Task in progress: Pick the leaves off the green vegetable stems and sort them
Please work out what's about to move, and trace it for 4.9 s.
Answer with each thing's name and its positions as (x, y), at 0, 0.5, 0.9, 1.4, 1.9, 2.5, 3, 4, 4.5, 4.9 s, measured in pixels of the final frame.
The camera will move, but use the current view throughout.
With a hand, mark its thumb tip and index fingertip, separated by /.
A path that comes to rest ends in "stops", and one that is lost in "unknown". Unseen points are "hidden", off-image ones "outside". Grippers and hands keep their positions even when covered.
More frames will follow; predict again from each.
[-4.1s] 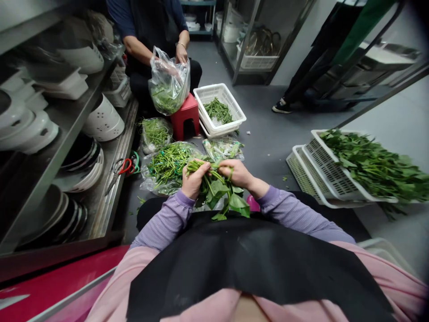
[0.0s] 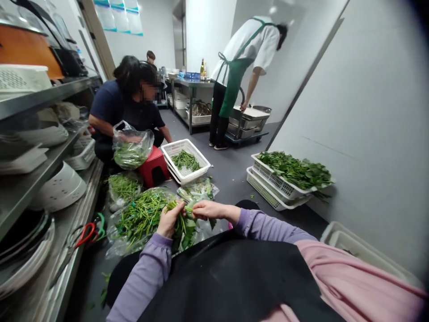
bunch of leafy green stems: (182, 224) (182, 223) (177, 214) (156, 214) (184, 226) (180, 228) (181, 222) (146, 212) (181, 222) (182, 223)
handful of picked green leaves: hidden hidden hidden hidden hidden hidden hidden (214, 200) (207, 204) (201, 208)
left hand: (185, 203)/(183, 205) (185, 204)/(184, 209) (182, 203)/(180, 208) (155, 197)/(152, 197) (185, 202)/(185, 200) (185, 205)/(184, 208) (181, 205)/(181, 204) (158, 197)/(153, 194) (182, 202)/(184, 197) (182, 203)/(182, 199)
right hand: (193, 214)/(194, 220) (193, 211)/(195, 217) (189, 207)/(193, 211) (192, 204)/(189, 203) (184, 213)/(183, 211) (188, 210)/(188, 214) (190, 205)/(192, 209) (203, 181)/(206, 185) (177, 214)/(175, 211) (183, 207)/(184, 209)

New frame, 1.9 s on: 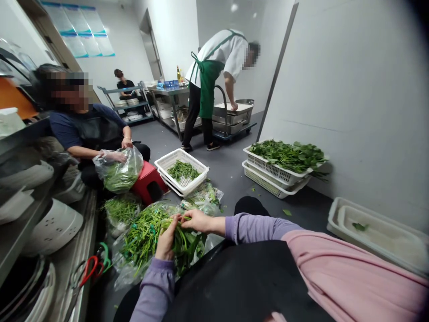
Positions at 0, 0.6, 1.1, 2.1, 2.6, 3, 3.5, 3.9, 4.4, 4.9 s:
bunch of leafy green stems: (182, 241) (179, 245) (179, 239) (141, 236) (179, 238) (180, 240) (162, 238) (176, 239) (171, 235) (153, 237)
handful of picked green leaves: hidden hidden hidden (209, 207) (202, 214) (196, 219) (189, 227) hidden hidden hidden
left hand: (179, 217)/(179, 214) (180, 220)/(180, 223) (175, 221)/(176, 219) (151, 218)/(146, 215) (174, 218)/(178, 211) (175, 219)/(177, 213) (166, 219)/(165, 218) (173, 223)/(176, 214) (172, 221)/(172, 224) (151, 219)/(151, 219)
right hand: (181, 227)/(180, 226) (184, 224)/(185, 228) (185, 218)/(187, 222) (195, 190)/(198, 194) (173, 231)/(172, 227) (178, 222)/(179, 224) (183, 207)/(186, 208) (179, 218)/(183, 221) (181, 215)/(184, 219) (176, 215)/(178, 215)

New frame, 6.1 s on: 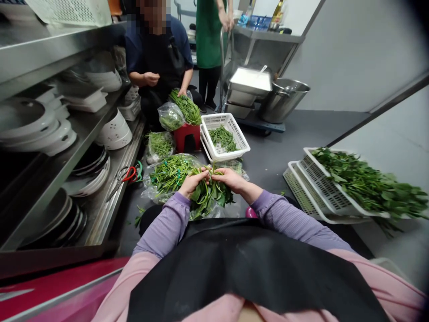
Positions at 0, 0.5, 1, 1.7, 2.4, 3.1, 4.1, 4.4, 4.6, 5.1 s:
bunch of leafy green stems: (206, 189) (203, 191) (180, 173) (199, 186) (205, 184) (190, 171) (189, 170) (171, 173) (173, 172) (201, 186)
handful of picked green leaves: hidden hidden (228, 177) hidden hidden hidden (222, 180) (232, 188) (221, 184) (218, 196)
left hand: (211, 171)/(211, 171) (209, 171)/(207, 172) (194, 163)/(191, 162) (206, 170)/(202, 172) (210, 171)/(208, 174) (211, 173)/(209, 175) (205, 171)/(202, 173) (177, 157)/(174, 159) (174, 158)/(171, 155) (207, 170)/(209, 167)
right hand: (211, 177)/(212, 178) (213, 178)/(213, 183) (225, 161)/(226, 165) (203, 179)/(201, 178) (211, 181)/(210, 185) (212, 180)/(215, 182) (227, 163)/(223, 168) (226, 176)/(223, 173) (216, 182)/(211, 181) (206, 180)/(204, 180)

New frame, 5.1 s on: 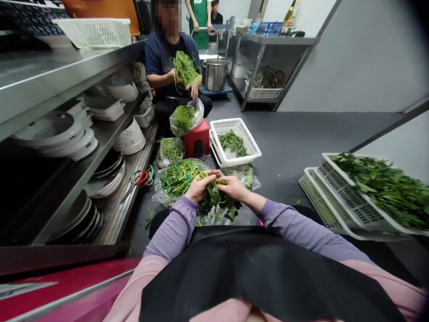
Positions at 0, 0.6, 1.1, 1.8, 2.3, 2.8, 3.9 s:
bunch of leafy green stems: (210, 191) (207, 187) (210, 189) (201, 171) (196, 176) (231, 176) (227, 199)
handful of picked green leaves: (228, 202) (235, 183) (233, 200) (233, 188) hidden hidden hidden
left hand: (216, 176)/(218, 172) (209, 174)/(209, 173) (217, 176)/(214, 178) (214, 176)/(213, 174) (194, 170)/(192, 170) (234, 170)/(227, 167) (231, 188)/(230, 187)
right hand: (215, 186)/(213, 185) (237, 168)/(234, 168) (221, 186)/(218, 186) (235, 173)/(234, 177) unknown

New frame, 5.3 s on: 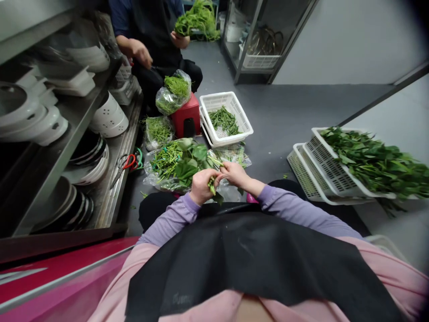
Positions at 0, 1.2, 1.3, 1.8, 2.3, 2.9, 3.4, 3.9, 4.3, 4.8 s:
bunch of leafy green stems: (198, 168) (208, 185) (209, 185) (209, 184) (208, 181) (185, 158) (213, 180) stops
handful of picked green leaves: hidden hidden hidden hidden (234, 193) (254, 175) hidden hidden hidden hidden
left hand: (221, 176)/(218, 176) (210, 174)/(212, 175) (211, 176)/(212, 177) (217, 174)/(218, 174) (215, 170)/(214, 170) (188, 147)/(186, 143) (221, 165)/(223, 162) (218, 165)/(216, 164) (221, 166)/(220, 167) (217, 167)/(219, 167)
right hand: (221, 170)/(224, 175) (224, 184)/(219, 185) (223, 186)/(219, 188) (220, 178)/(222, 182) (225, 171)/(230, 173) (247, 158)/(248, 157) (215, 175)/(214, 175) (223, 170)/(225, 175) (221, 173)/(221, 176) (220, 170)/(218, 175)

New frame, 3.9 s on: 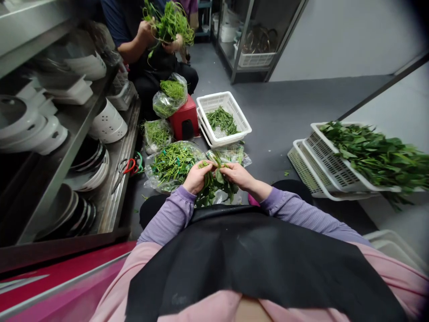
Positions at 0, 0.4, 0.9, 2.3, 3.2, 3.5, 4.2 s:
bunch of leafy green stems: (212, 179) (214, 182) (212, 181) (203, 173) (177, 163) (197, 172) (210, 176)
handful of picked green leaves: hidden hidden hidden (227, 192) (229, 188) (218, 184) (225, 192)
left hand: (214, 165)/(212, 165) (217, 166)/(217, 167) (213, 168)/(215, 168) (206, 160)/(204, 162) (178, 150)/(176, 150) (192, 150)/(195, 156) (207, 159)/(207, 160)
right hand: (220, 170)/(222, 175) (218, 173)/(218, 176) (216, 171)/(215, 175) (217, 169)/(216, 174) (222, 166)/(223, 170) (208, 173)/(206, 170) (212, 170)/(213, 173)

